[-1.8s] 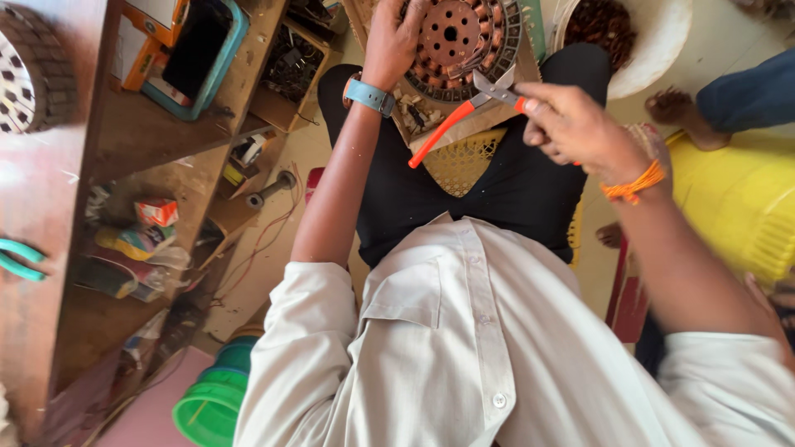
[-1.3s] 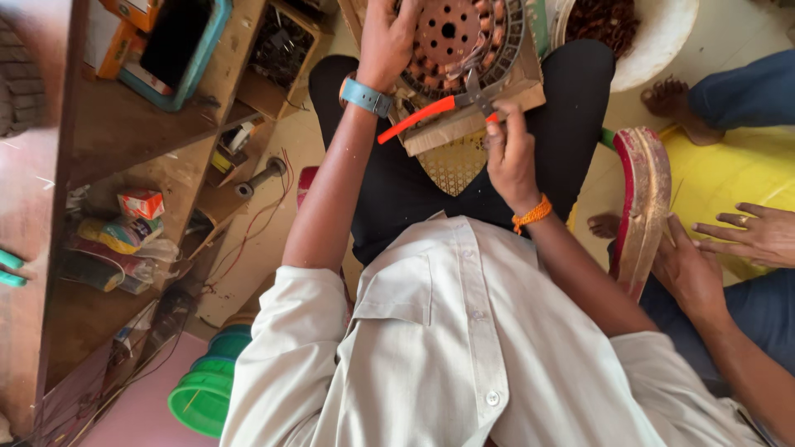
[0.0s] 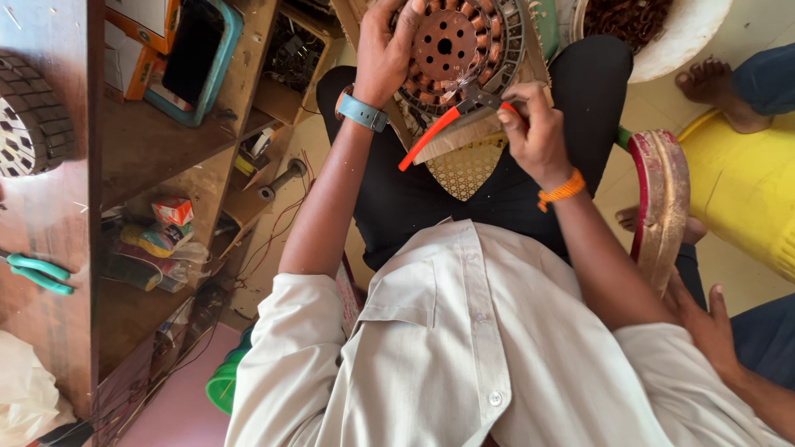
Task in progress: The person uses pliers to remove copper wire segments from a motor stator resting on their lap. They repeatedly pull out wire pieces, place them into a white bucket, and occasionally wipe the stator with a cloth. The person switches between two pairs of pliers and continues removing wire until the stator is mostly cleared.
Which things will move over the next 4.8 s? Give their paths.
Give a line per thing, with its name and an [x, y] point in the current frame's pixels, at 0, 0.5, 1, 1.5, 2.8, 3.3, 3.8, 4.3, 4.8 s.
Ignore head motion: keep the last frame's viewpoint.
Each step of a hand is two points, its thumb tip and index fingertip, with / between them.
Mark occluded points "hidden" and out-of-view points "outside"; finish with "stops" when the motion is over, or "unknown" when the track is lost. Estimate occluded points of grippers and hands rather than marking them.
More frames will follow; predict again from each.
red-handled cutting pliers: [462, 109] [476, 106] [480, 107] [501, 104] [504, 116] [509, 96] [651, 128] [529, 133] [496, 142]
motor stator with copper windings: [445, 47] [446, 45] [447, 46] [447, 46] hidden hidden [465, 37] stops
left hand: [418, 8]/outside [421, 1]/outside [389, 29]/outside [492, 155]/[490, 158] unknown
right hand: [499, 107]/[511, 92] [506, 110]/[507, 96] [512, 152]/[513, 96] [509, 149]/[503, 96] [481, 149]/[495, 107] [494, 143]/[497, 103] [583, 175]/[612, 100] [530, 164]/[508, 131] [513, 197]/[484, 129]

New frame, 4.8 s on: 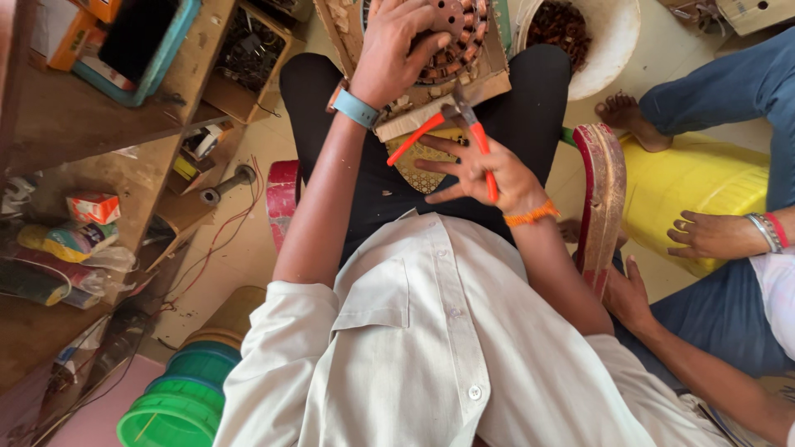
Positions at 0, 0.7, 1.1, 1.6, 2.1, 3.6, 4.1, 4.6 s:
red-handled cutting pliers: [457, 127] [498, 67] outside outside hidden outside stops
small bunch of copper wire: hidden hidden [525, 71] [607, 64] [606, 84] outside outside hidden
left hand: [446, 36]/[438, 30] [464, 80]/[485, 95] outside outside outside [432, 51]/[423, 46] [351, 6]/[354, 14] [152, 33]/[166, 41]
right hand: [475, 176]/[446, 114] [521, 52]/[519, 15] [541, 63]/[528, 50] [598, 59]/[597, 52] [594, 82]/[590, 69] outside outside [454, 51]/[452, 21]

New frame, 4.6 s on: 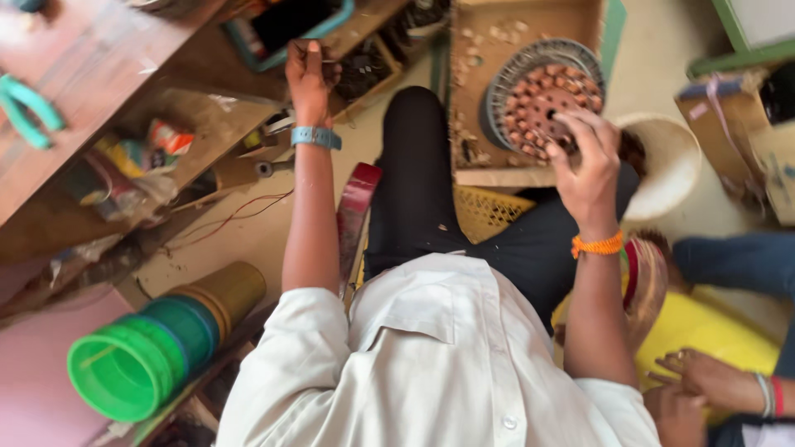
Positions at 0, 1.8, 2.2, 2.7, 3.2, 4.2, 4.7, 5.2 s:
motor stator with copper windings: [553, 113] [553, 113] [553, 113] [553, 113] [553, 113] [549, 99] [554, 95] [548, 95]
small bunch of copper wire: hidden [686, 288] [690, 211] [697, 88] [617, 138] [588, 124] [603, 136] [579, 153]
left hand: [317, 31]/[322, 40] [700, 186]/[702, 171] [685, 224]/[692, 217] [473, 133]/[482, 129] [512, 130]/[510, 115] [536, 145]/[587, 58] [553, 136]/[606, 36] unknown
right hand: [552, 143]/[561, 121] [680, 275]/[679, 272] [697, 266]/[696, 260] [690, 70]/[697, 63] [615, 125]/[611, 116] [579, 119]/[593, 105] [593, 134]/[598, 117] [580, 149]/[578, 139]

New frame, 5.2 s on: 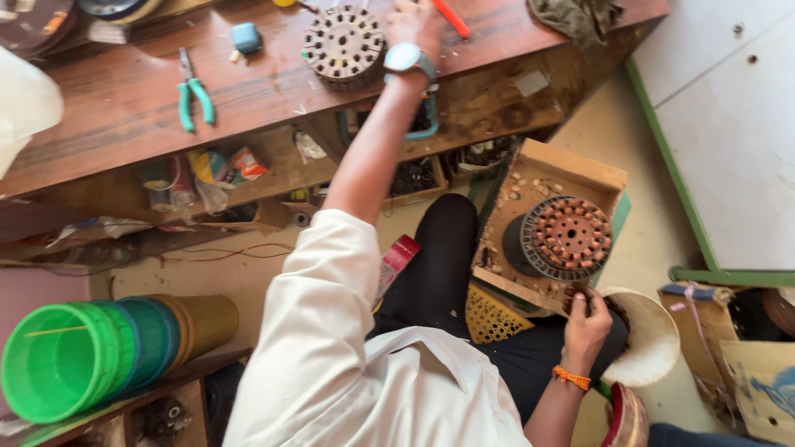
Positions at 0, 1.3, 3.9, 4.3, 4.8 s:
red-handled cutting pliers: hidden [588, 312] [539, 272] [542, 279] [540, 282]
right hand: [580, 295]/[580, 287] [578, 336]/[589, 317] [553, 298]/[552, 283] [542, 302]/[547, 284] [537, 291]/[504, 277]

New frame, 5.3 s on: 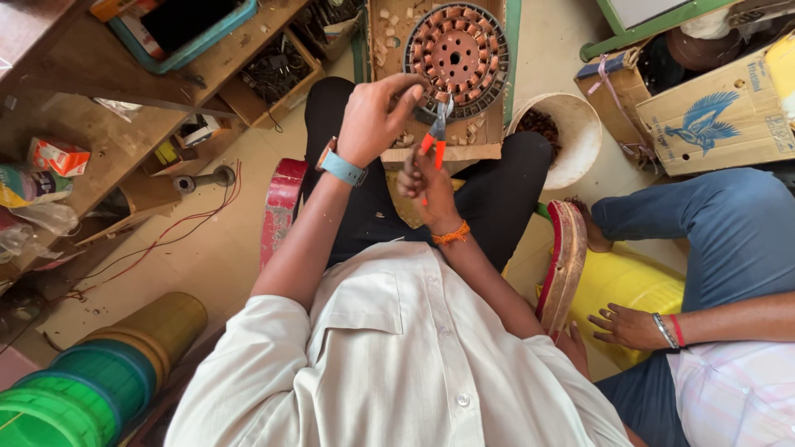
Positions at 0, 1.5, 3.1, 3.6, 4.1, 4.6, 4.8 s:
red-handled cutting pliers: [436, 137] [448, 142] [430, 116] [449, 128] stops
left hand: [416, 89]/[419, 82] [412, 110]/[404, 103] unknown
right hand: [420, 152]/[414, 156] [474, 156]/[469, 141] [458, 135]/[455, 126] [472, 142]/[475, 118] [473, 145]/[466, 129] [468, 145]/[460, 131] [468, 142]/[425, 145]

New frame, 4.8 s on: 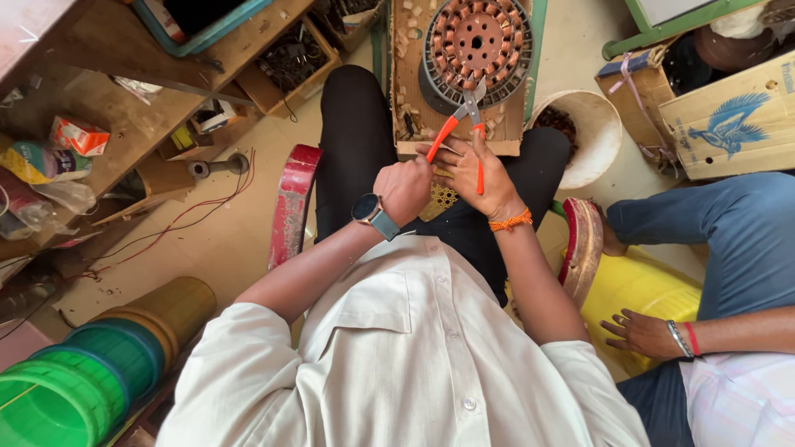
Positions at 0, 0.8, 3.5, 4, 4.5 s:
red-handled cutting pliers: [465, 124] [468, 116] [447, 119] [461, 112] [472, 124]
left hand: [432, 169]/[420, 175] [434, 142]/[437, 135] [444, 97]/[512, 12] [446, 95]/[515, 16] [435, 179]/[423, 182]
right hand: [484, 134]/[440, 136] [450, 134]/[448, 138] [475, 139]/[472, 123] [490, 137]/[483, 119] [496, 140]/[489, 125]

